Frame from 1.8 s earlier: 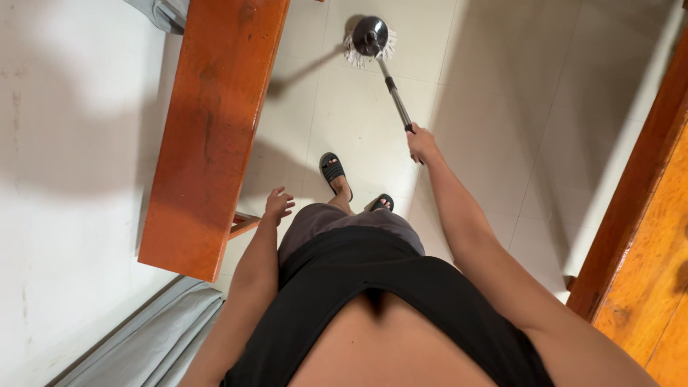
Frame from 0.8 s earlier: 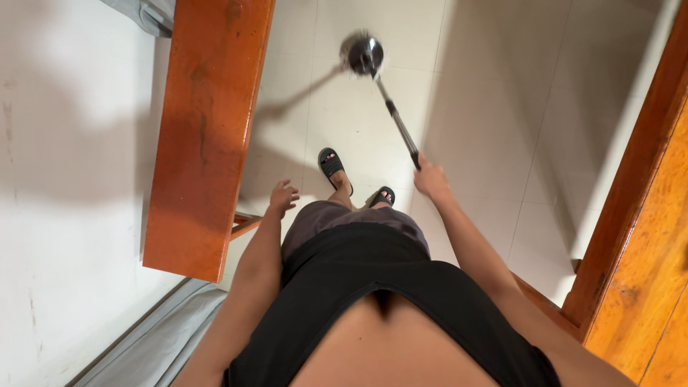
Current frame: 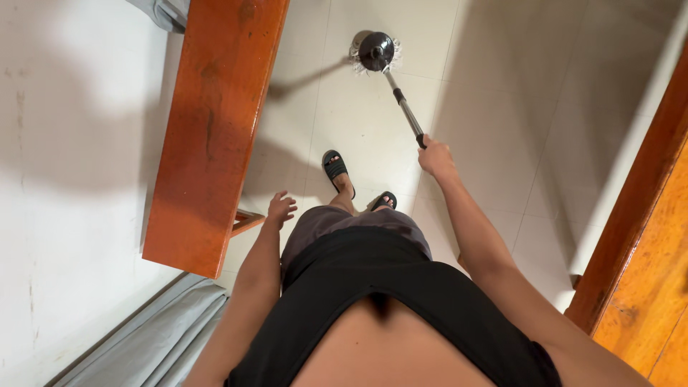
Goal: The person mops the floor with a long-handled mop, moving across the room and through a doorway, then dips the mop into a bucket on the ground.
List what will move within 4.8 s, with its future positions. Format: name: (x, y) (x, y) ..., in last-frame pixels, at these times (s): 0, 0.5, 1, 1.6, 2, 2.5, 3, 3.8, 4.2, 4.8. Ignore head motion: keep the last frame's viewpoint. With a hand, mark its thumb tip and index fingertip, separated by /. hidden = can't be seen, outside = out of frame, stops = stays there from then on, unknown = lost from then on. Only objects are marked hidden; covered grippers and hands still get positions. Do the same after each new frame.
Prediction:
long-handled spin mop: (399, 96) (397, 85) (395, 79) (396, 83) (393, 79) (391, 78) (390, 80) (387, 79) (388, 77) (393, 86)
right hand: (419, 148)/(424, 134) (416, 133)/(421, 121) (415, 128)/(419, 120) (415, 135)/(421, 124) (414, 131)/(420, 124) (413, 132)/(419, 117) (413, 136)/(419, 121) (414, 133)/(419, 116) (415, 132)/(419, 114) (423, 140)/(425, 123)

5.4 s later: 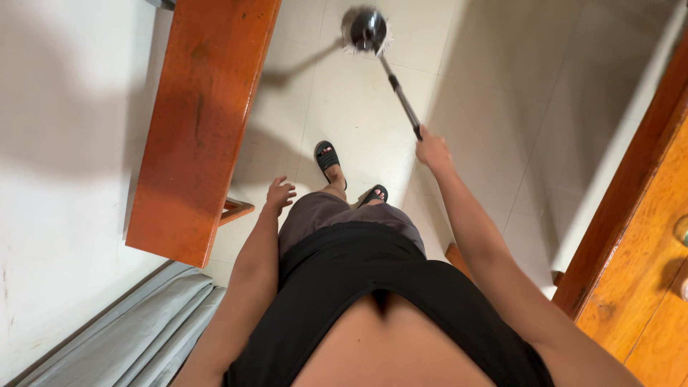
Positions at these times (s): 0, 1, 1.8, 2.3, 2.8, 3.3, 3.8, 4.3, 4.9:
long-handled spin mop: (393, 83) (400, 107) (395, 78) (394, 73) (393, 72) (394, 72) (392, 69) (390, 65) (393, 104)
right hand: (418, 142)/(421, 128) (427, 165)/(427, 147) (416, 137)/(421, 121) (413, 130)/(418, 113) (412, 128)/(417, 113) (416, 129)/(420, 113) (414, 127)/(418, 109) (405, 122)/(411, 111) (412, 166)/(418, 149)

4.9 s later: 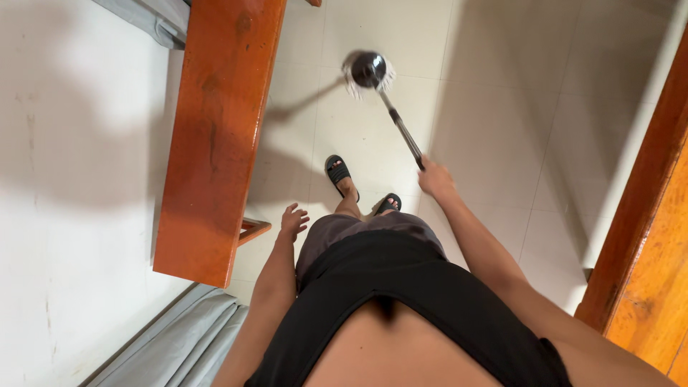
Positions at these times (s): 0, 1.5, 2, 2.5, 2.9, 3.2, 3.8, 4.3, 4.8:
long-handled spin mop: (394, 115) (388, 97) (387, 90) (385, 85) (387, 92) (391, 98) (401, 123) (387, 72) (398, 102)
left hand: (303, 208)/(298, 201) (299, 213)/(295, 205) (300, 210)/(294, 201) (300, 214)/(295, 206) (299, 212)/(293, 204) (296, 211)/(290, 203) (296, 212)/(290, 203) (297, 199)/(292, 191) (296, 221)/(290, 214)
right hand: (419, 173)/(423, 156) (414, 146)/(416, 127) (413, 138)/(415, 124) (414, 134)/(416, 123) (413, 138)/(415, 126) (417, 144)/(420, 131) (440, 177)/(438, 162) (411, 121)/(415, 114) (432, 158)/(432, 142)

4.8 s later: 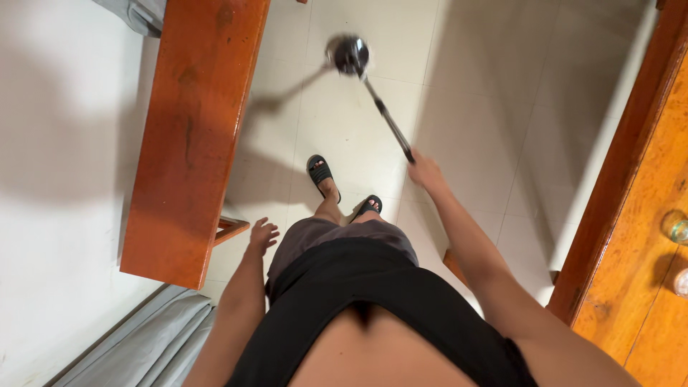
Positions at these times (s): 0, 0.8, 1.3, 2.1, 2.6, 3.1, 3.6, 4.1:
long-handled spin mop: (381, 106) (360, 97) (315, 62) (391, 116) (405, 148) (408, 148) (403, 122) (388, 36)
left hand: (274, 223)/(268, 215) (272, 210)/(267, 201) (257, 199)/(251, 190) (273, 203)/(269, 192) (349, 188)/(350, 176) (372, 208)/(375, 196) (298, 216)/(294, 207) (256, 241)/(252, 235)
right hand: (412, 163)/(412, 147) (380, 158)/(383, 153) (318, 98)/(322, 101) (404, 169)/(401, 170) (417, 196)/(417, 197) (424, 207)/(423, 208) (414, 173)/(413, 167) (383, 89)/(386, 79)

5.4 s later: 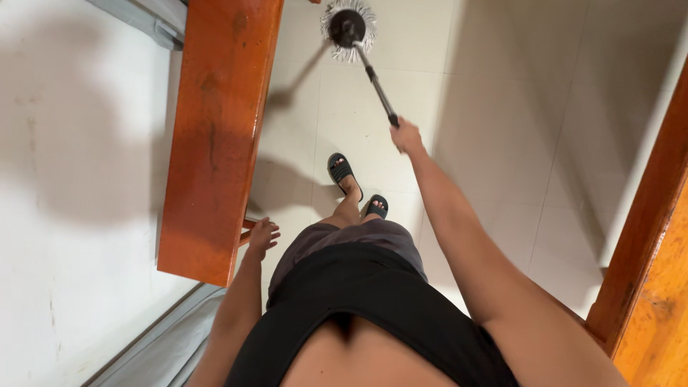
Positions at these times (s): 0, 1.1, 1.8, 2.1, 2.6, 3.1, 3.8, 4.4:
long-handled spin mop: (371, 74) (368, 83) (386, 79) (386, 73) (394, 133) (356, 88) (422, 224) (375, 175)
left hand: (276, 225)/(269, 216) (279, 219)/(275, 209) (283, 191)/(280, 181) (280, 217)/(276, 208) (298, 211)/(295, 202) (287, 243)/(282, 233) (335, 209)/(334, 194) (373, 143)/(372, 148)
right hand: (391, 127)/(395, 121) (392, 140)/(395, 136) (405, 131)/(408, 130) (402, 130)/(406, 124) (426, 192)/(429, 181) (386, 146)/(385, 131) (455, 277)/(466, 250) (419, 289)/(443, 274)

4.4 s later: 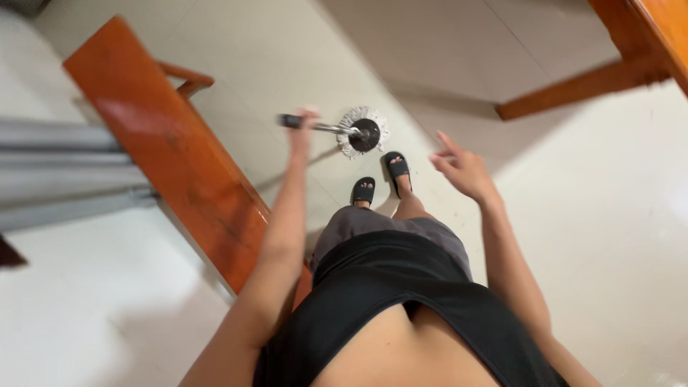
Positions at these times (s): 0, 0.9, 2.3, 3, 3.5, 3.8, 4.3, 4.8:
long-handled spin mop: (334, 129) (686, 229) outside outside outside outside outside outside
left hand: (308, 111)/(313, 114) outside/(687, 234) outside outside outside outside outside outside
right hand: (434, 159)/(442, 133) (605, 288)/(603, 271) outside outside outside outside outside outside

